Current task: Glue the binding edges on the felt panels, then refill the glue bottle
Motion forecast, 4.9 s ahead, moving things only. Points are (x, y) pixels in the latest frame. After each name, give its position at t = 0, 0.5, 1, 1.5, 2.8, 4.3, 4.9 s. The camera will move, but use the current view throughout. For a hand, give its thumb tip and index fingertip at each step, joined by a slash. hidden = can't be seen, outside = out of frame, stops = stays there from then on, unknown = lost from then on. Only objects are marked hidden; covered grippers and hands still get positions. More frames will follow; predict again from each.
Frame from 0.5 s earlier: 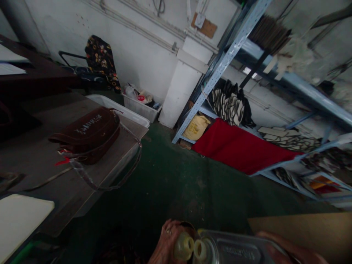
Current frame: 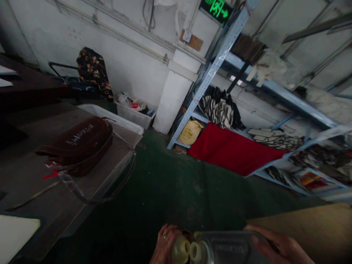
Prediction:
large metal glue can with yellow handle: hidden (241, 255) outside outside outside (229, 260) (229, 260)
yellowish plastic glue bottle: (180, 250) (178, 243) (178, 248) stops
left hand: (187, 261)/(182, 235) (181, 255)/(179, 230) outside/(179, 233) outside/(180, 235) outside/(182, 237) outside/(176, 236) outside/(177, 236)

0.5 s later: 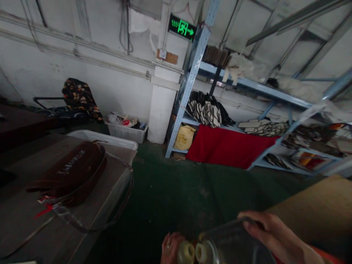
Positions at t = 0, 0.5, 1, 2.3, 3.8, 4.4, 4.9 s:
large metal glue can with yellow handle: (238, 246) (240, 257) (239, 258) (232, 257) (228, 254) stops
yellowish plastic glue bottle: (185, 254) (186, 259) (187, 261) (187, 262) stops
left hand: outside/(184, 240) outside/(185, 242) outside/(186, 244) outside/(188, 247) outside/(184, 247) stops
right hand: (244, 220)/(235, 221) (241, 224)/(242, 235) (241, 224)/(239, 232) (237, 224)/(232, 224) stops

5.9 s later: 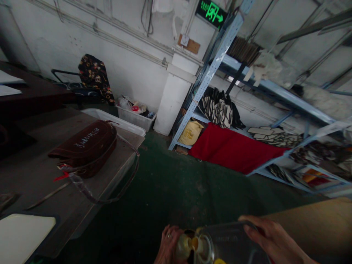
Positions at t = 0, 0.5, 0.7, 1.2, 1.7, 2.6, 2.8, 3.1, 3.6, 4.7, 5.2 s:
left hand: (189, 263)/(182, 233) (190, 263)/(183, 233) outside/(183, 233) stops

